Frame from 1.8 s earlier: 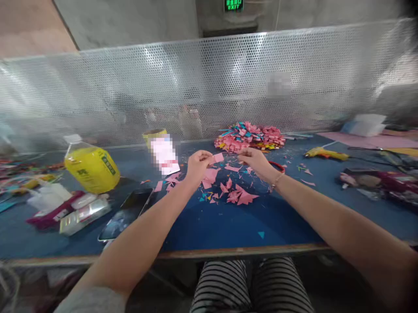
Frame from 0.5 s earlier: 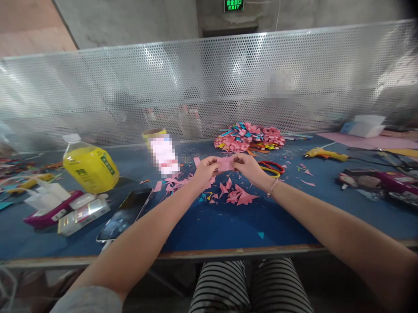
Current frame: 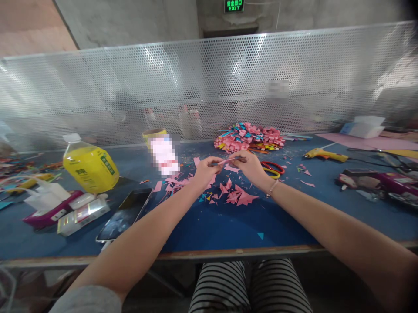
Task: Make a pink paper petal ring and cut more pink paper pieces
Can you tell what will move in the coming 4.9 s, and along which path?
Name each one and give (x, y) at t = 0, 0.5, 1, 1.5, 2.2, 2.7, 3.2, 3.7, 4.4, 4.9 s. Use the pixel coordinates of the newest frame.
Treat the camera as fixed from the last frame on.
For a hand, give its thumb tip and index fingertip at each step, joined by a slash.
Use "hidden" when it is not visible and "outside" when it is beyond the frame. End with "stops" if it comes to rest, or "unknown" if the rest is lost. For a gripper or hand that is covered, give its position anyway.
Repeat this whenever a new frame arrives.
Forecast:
left hand: (224, 167)/(225, 163) (219, 160)/(217, 153) (223, 162)/(216, 153) (223, 162)/(218, 156) (224, 163)/(221, 157) (226, 163)/(223, 157) (226, 164)/(222, 157) (226, 165)/(223, 157) (225, 164)/(221, 156) (226, 165)/(224, 158)

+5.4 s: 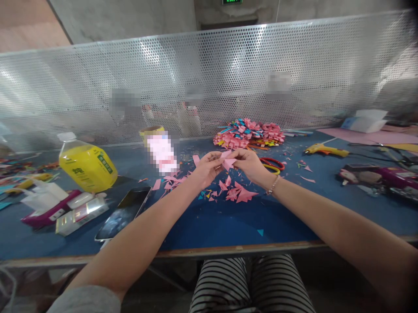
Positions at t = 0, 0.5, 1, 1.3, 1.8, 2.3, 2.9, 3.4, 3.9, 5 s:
right hand: (228, 163)/(228, 160) (229, 164)/(225, 149) (228, 162)/(228, 158) (228, 161)/(227, 157) (229, 157)/(226, 155) (227, 157)/(227, 157) (229, 157)/(230, 161) (229, 155)/(230, 160) stops

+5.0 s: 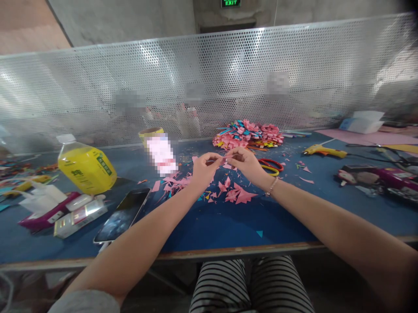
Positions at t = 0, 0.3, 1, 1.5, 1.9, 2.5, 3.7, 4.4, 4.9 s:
small pink paper piece: (225, 161) (225, 160) (225, 155) (219, 152) (224, 156) (226, 160) stops
right hand: (226, 160)/(228, 158) (226, 161)/(227, 159) (230, 156)/(227, 155) (227, 166)/(217, 160) (235, 155)/(226, 145) (232, 160)/(223, 154) (231, 162)/(226, 161) stops

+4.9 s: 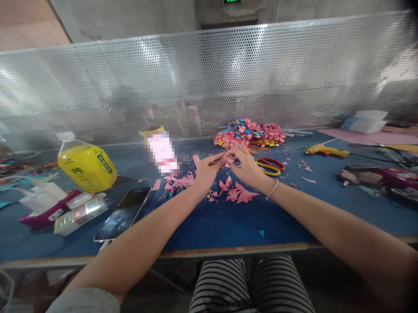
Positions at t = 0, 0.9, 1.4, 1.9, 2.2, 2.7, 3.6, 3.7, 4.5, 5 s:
left hand: (228, 159)/(227, 152) (225, 158)/(225, 152) (226, 157)/(227, 153) (225, 158)/(225, 156) (226, 158)/(225, 157) (226, 158)/(225, 157) (228, 163)/(226, 160) (229, 163)/(227, 162) (231, 166)/(228, 167) (232, 167)/(227, 167)

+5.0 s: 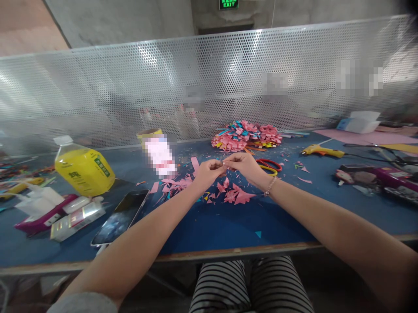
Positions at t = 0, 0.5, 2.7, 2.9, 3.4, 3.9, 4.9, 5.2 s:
small pink paper piece: (224, 163) (223, 162) (213, 159) (211, 157) stops
scissors with yellow and red handles: (262, 165) (262, 165) hidden (238, 167) (229, 168) stops
left hand: (229, 168)/(224, 169) (228, 168)/(223, 168) (211, 157)/(211, 158) (210, 156)/(209, 156) stops

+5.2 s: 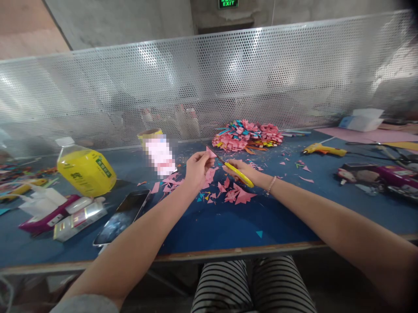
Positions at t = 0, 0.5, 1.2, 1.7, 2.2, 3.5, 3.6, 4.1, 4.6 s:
right hand: (221, 169)/(230, 171) (221, 169)/(230, 171) (221, 169)/(231, 171) (224, 161)/(230, 167) (223, 165)/(229, 168) (226, 170)/(232, 171) (225, 170)/(232, 171) (225, 172)/(233, 171) (223, 174)/(233, 171)

